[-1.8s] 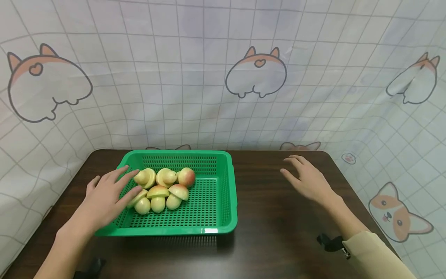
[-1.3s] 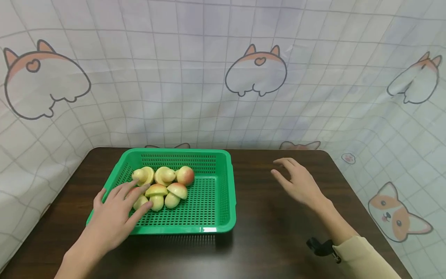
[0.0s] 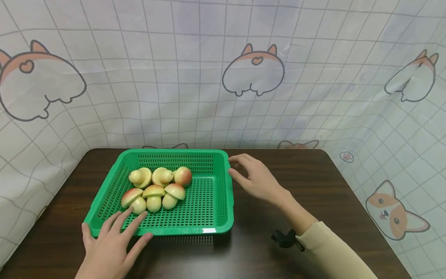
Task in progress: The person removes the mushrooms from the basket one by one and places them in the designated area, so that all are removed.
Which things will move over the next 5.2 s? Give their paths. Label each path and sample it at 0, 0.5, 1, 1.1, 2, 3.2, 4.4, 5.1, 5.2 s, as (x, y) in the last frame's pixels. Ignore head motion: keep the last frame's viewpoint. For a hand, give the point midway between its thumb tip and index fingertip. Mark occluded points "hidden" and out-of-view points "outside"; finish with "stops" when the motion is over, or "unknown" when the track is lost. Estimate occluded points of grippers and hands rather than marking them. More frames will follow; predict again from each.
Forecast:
yellow toy mushroom with red-tinged cap: (172, 195) (172, 195) (172, 195) (172, 195) (172, 195) (173, 197) (178, 198) (184, 187) (185, 185)
right hand: (228, 165) (211, 171) (195, 180) (193, 182) (180, 185) (172, 191) (173, 194) (178, 181) (181, 180)

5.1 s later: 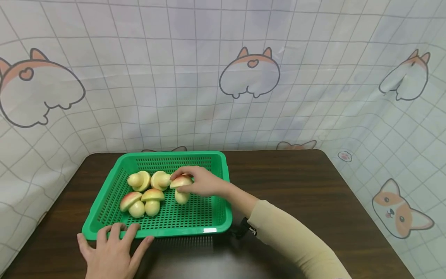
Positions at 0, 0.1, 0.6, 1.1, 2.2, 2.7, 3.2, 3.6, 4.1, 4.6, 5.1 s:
yellow toy mushroom with red-tinged cap: (182, 188) (184, 187) (199, 177) (213, 172) (238, 171) (244, 172) (249, 175) (247, 179) stops
right hand: (176, 183) (179, 181) (194, 172) (208, 167) (233, 165) (240, 166) (243, 170) (241, 173) (240, 174) (238, 173) (243, 169)

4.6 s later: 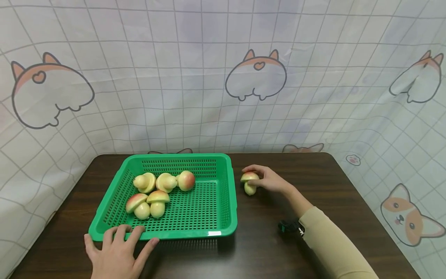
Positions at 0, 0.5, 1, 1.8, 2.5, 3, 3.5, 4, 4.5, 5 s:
right hand: (244, 176) (249, 172) (253, 162) (231, 154) (202, 158) (188, 159) (182, 166) (181, 171) (180, 180) (180, 181)

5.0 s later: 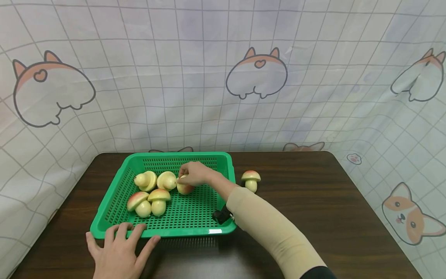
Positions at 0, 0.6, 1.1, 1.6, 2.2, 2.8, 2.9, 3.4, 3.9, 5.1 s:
yellow toy mushroom with red-tinged cap: (185, 184) (185, 184) (185, 185) (185, 184) (187, 186) (186, 179) (186, 178) (187, 169) (194, 165) (222, 163)
right hand: (181, 179) (182, 181) (183, 179) (183, 177) (181, 182) (180, 174) (180, 172) (180, 166) (186, 160) (214, 158)

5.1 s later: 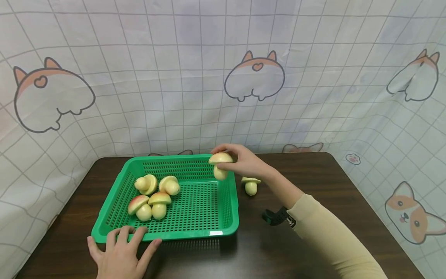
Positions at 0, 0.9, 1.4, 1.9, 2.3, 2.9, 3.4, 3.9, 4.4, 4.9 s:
yellow toy mushroom with red-tinged cap: (221, 165) (244, 173) (258, 179) (269, 185) (274, 184) (274, 186) (272, 184) stops
right hand: (214, 160) (238, 167) (251, 172) (262, 177) (266, 177) (267, 178) (265, 177) stops

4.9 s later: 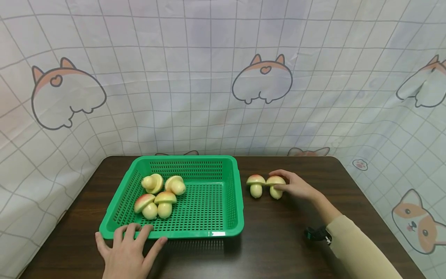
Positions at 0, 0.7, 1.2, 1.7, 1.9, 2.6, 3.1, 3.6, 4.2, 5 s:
right hand: (269, 178) (272, 177) (274, 165) (261, 154) (251, 150) (216, 154) (197, 159) (188, 163) (177, 174) (171, 181)

